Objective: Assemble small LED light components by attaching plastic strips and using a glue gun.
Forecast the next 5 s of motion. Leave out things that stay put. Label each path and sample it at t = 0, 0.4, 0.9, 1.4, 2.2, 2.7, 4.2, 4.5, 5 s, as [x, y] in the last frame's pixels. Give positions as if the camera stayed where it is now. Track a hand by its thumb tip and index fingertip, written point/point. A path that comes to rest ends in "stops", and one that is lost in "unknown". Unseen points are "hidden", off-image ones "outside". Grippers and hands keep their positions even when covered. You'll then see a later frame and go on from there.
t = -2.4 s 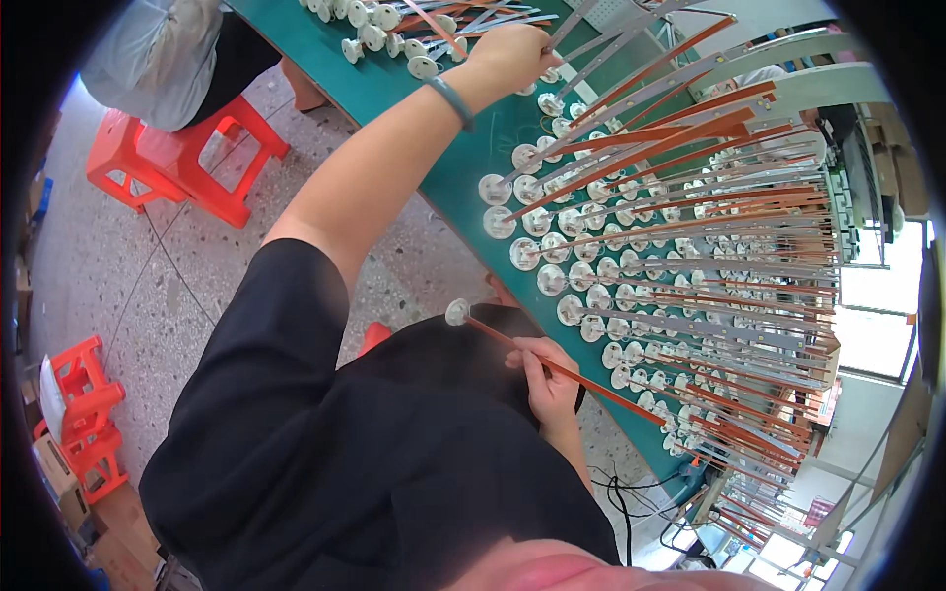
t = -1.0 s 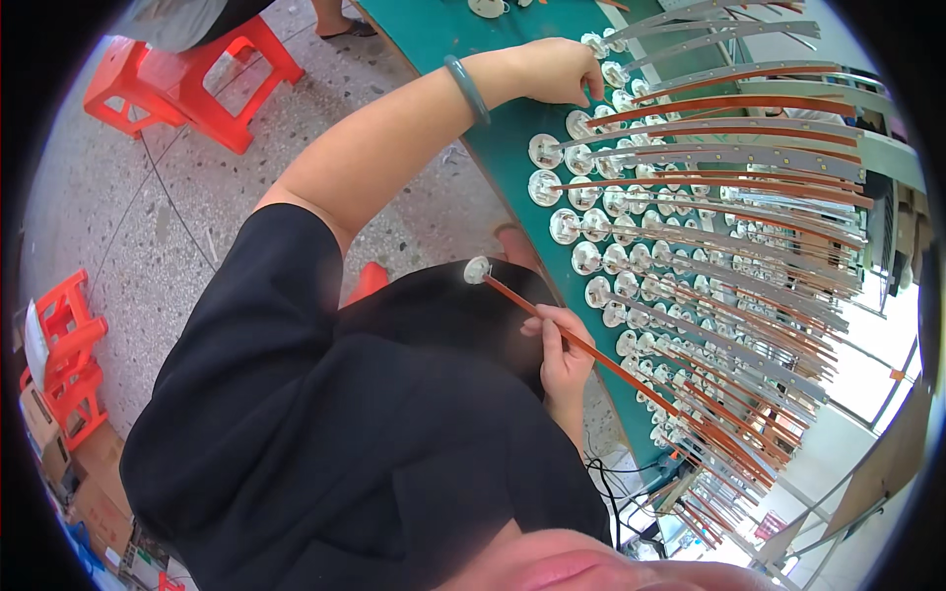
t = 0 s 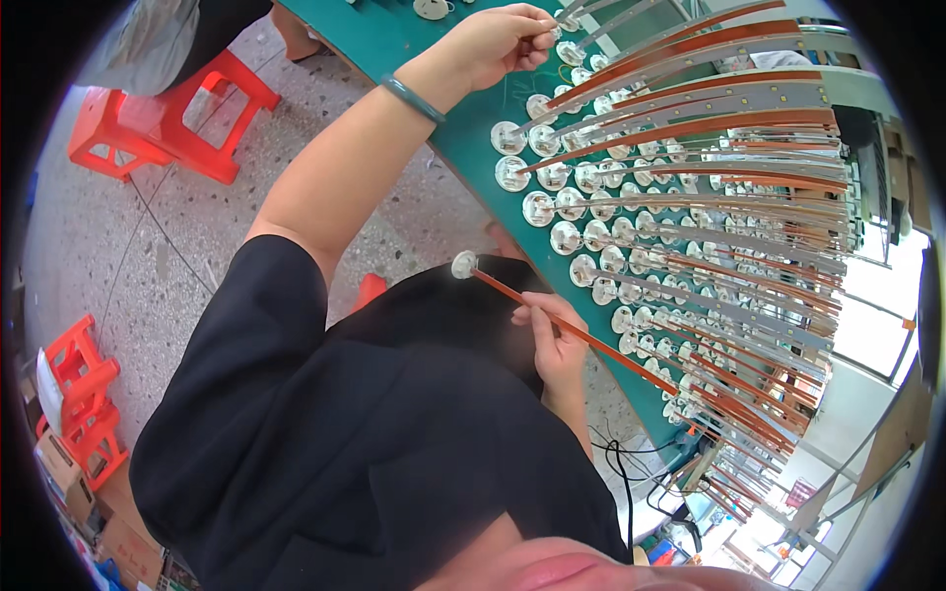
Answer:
orange-backed LED strip with round white base: [569, 328] [571, 329] [573, 329] [572, 329] [619, 372] [636, 412] [633, 391] [657, 386] [670, 393]
left hand: [545, 25]/[554, 30] [531, 55]/[562, 47] [447, 46]/[435, 60] [227, 336]/[223, 327] [341, 232]/[338, 231] [473, 304]/[501, 262] [549, 385]/[578, 347] stops
right hand: [534, 309]/[525, 297] [536, 310]/[528, 298] [538, 309]/[530, 297] [539, 313]/[530, 302] [594, 347]/[588, 335] [616, 393]/[609, 381] [596, 385]/[596, 378] [590, 375]/[589, 372] [587, 378]/[589, 375]

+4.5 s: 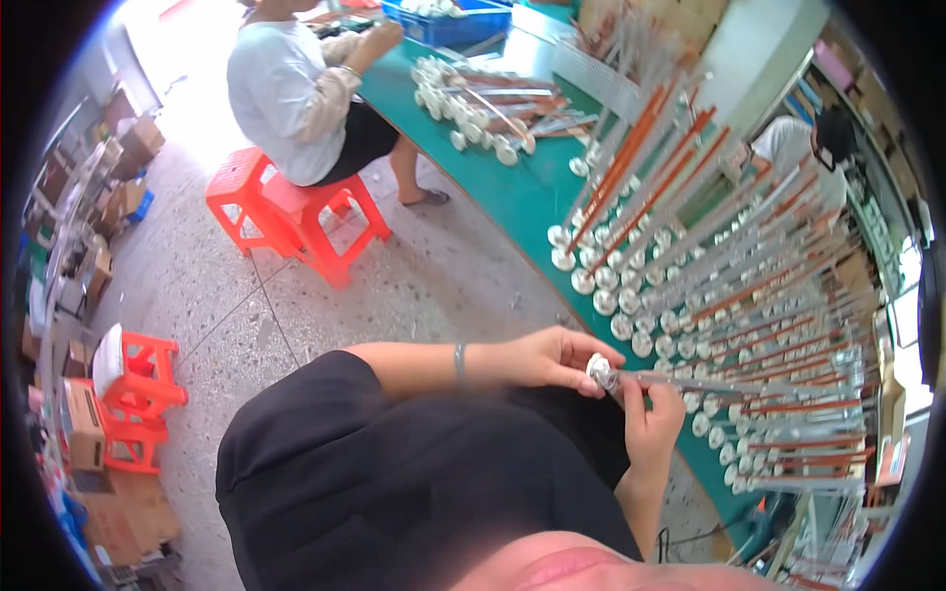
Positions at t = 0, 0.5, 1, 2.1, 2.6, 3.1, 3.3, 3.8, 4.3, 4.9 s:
orange-backed LED strip with round white base: [687, 384] [699, 384] [699, 347] [693, 356] [696, 413] [697, 392] [719, 370] [707, 330] [689, 328] [677, 327]
left hand: [593, 391]/[622, 363] [591, 394]/[621, 363] [585, 378]/[613, 355] [584, 385]/[612, 363] [585, 396]/[609, 364] [590, 386]/[605, 360] [589, 378]/[604, 360] [586, 371]/[604, 361] stops
right hand: [627, 381]/[627, 383] [623, 379]/[626, 381] [619, 372]/[625, 368] [623, 377]/[625, 379] [615, 383]/[624, 377] [617, 373]/[625, 367] [615, 376]/[632, 354] [620, 370]/[629, 373] [617, 378]/[622, 383] [618, 374]/[623, 367]

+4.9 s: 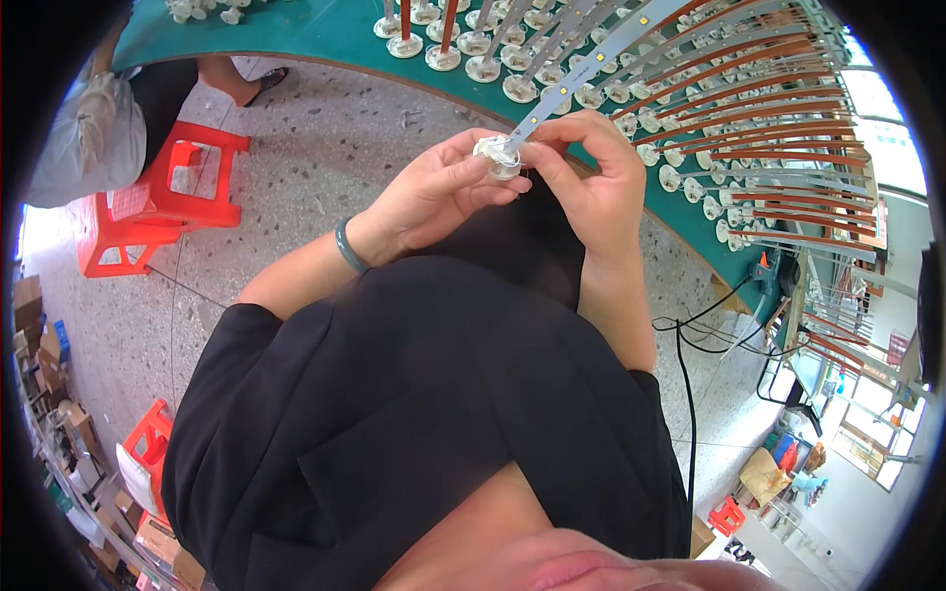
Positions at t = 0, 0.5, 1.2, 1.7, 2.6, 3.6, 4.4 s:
orange-backed LED strip with round white base: [594, 62] [589, 60] [579, 58] [578, 55] [628, 81] [576, 59] [697, 182]
left hand: [479, 154]/[511, 141] [478, 157]/[512, 147] [474, 154]/[512, 139] [471, 154]/[509, 143] [482, 163]/[515, 147] [378, 121]/[396, 90] [522, 178]/[543, 146]
right hand: [533, 146]/[536, 135] [524, 146]/[540, 150] [532, 139]/[538, 137] [526, 142]/[534, 139] [533, 154]/[544, 153] [418, 111]/[421, 100] [561, 170]/[569, 166]

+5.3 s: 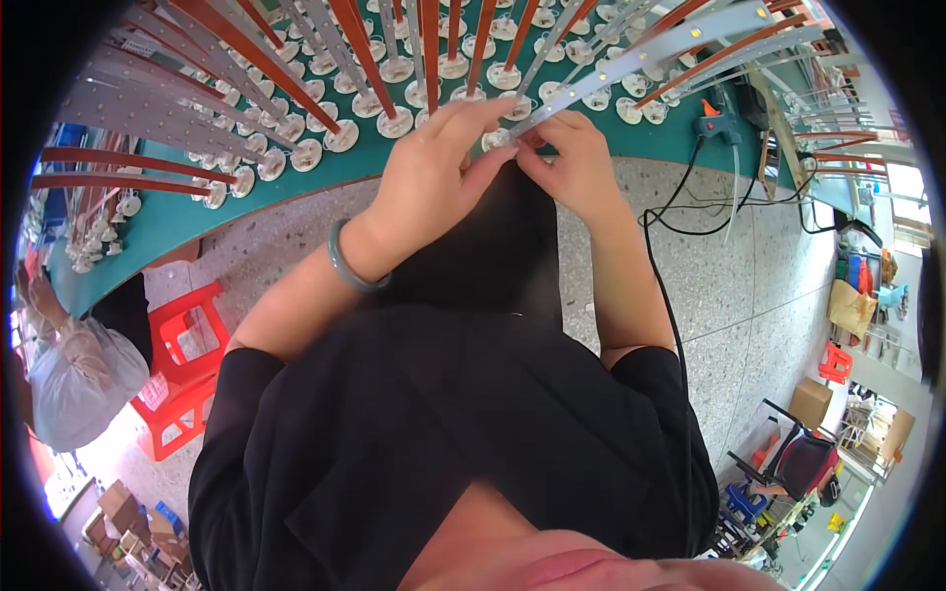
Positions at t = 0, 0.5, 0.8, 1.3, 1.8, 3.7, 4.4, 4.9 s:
orange-backed LED strip with round white base: [621, 66] [583, 62] [557, 57] [513, 58] [515, 64] [521, 72] [510, 68] [513, 65]
teal hot glue gun: [717, 123] [717, 123] [717, 123] [717, 123] [717, 123] [617, 186] [563, 180] [566, 181]
left hand: [506, 157]/[509, 105] [529, 127]/[523, 106] [523, 120]/[517, 100] [510, 118]/[510, 104] [507, 117]/[510, 103] [518, 110]/[495, 102] stops
right hand: [522, 146]/[528, 136] [530, 159]/[537, 152] [594, 228]/[596, 224] [510, 155]/[520, 142] [507, 151]/[515, 145] [598, 213]/[593, 197] [540, 212]/[555, 200] [544, 212]/[557, 203]

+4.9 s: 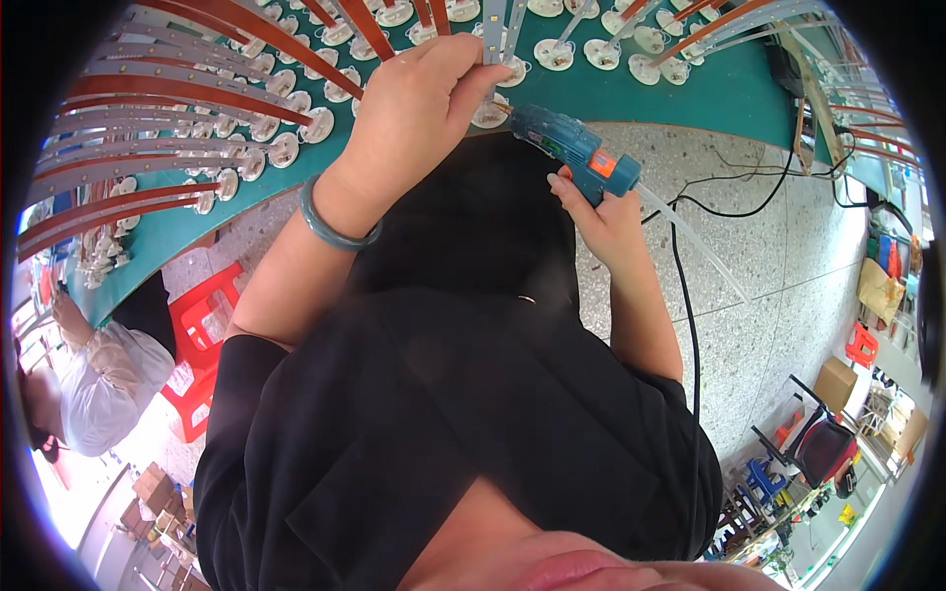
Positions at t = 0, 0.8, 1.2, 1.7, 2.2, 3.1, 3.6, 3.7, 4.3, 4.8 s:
orange-backed LED strip with round white base: [494, 27] [478, 28] [472, 31] [467, 28] [465, 28] [468, 28] [474, 26] [484, 25] outside [318, 68]
teal hot glue gun: [576, 151] [577, 152] [572, 154] [581, 154] [580, 152] [573, 158] [571, 150] [571, 148] [764, 138] [752, 108]
left hand: [500, 75]/[475, 65] [482, 75]/[497, 67] [479, 81]/[489, 69] [479, 81]/[486, 68] [480, 82]/[487, 68] [481, 86]/[488, 72] [483, 88]/[487, 73] [487, 89]/[491, 74] [487, 104]/[492, 91] [401, 173]/[410, 156]
right hand: [552, 186]/[567, 175] [553, 187]/[558, 180] [551, 187]/[559, 181] [554, 187]/[563, 181] [554, 183]/[565, 179] [553, 189]/[568, 174] [567, 182]/[584, 164] [572, 180]/[589, 163] [777, 139]/[754, 134] [581, 158]/[569, 92]

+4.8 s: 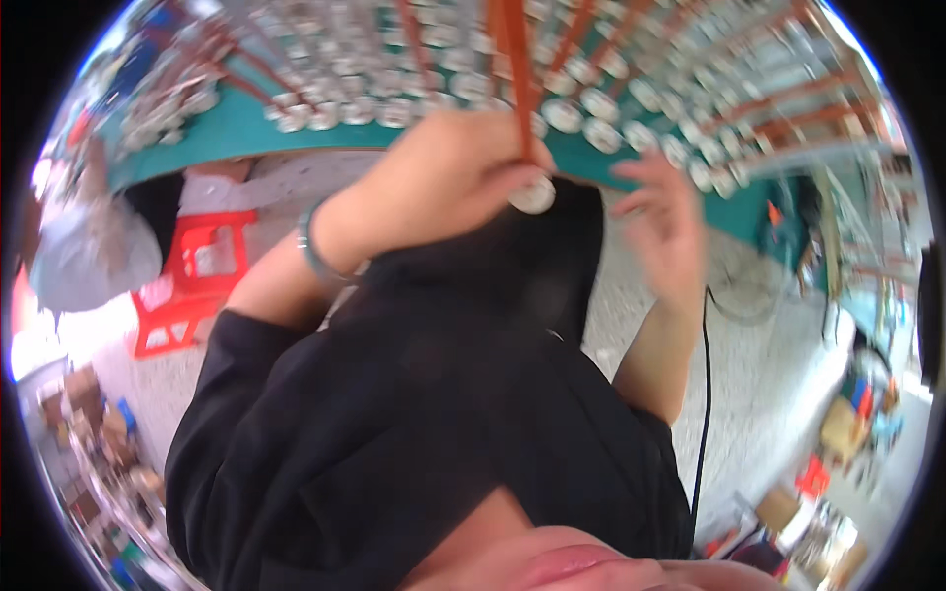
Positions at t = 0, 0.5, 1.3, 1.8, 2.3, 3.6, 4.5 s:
orange-backed LED strip with round white base: [519, 59] [163, 86] [264, 2] [268, 3] outside hidden hidden
left hand: [525, 172]/[537, 162] [191, 97]/[194, 90] [279, 34]/[279, 30] [281, 32]/[278, 34] [287, 45]/[278, 56] [349, 278]/[351, 275] [354, 283]/[355, 267]
right hand: [643, 225]/[650, 172] [599, 175]/[598, 175] [611, 174]/[612, 175] [612, 173]/[611, 173] [611, 172]/[610, 172] [747, 487]/[688, 432] [783, 583]/[744, 573]

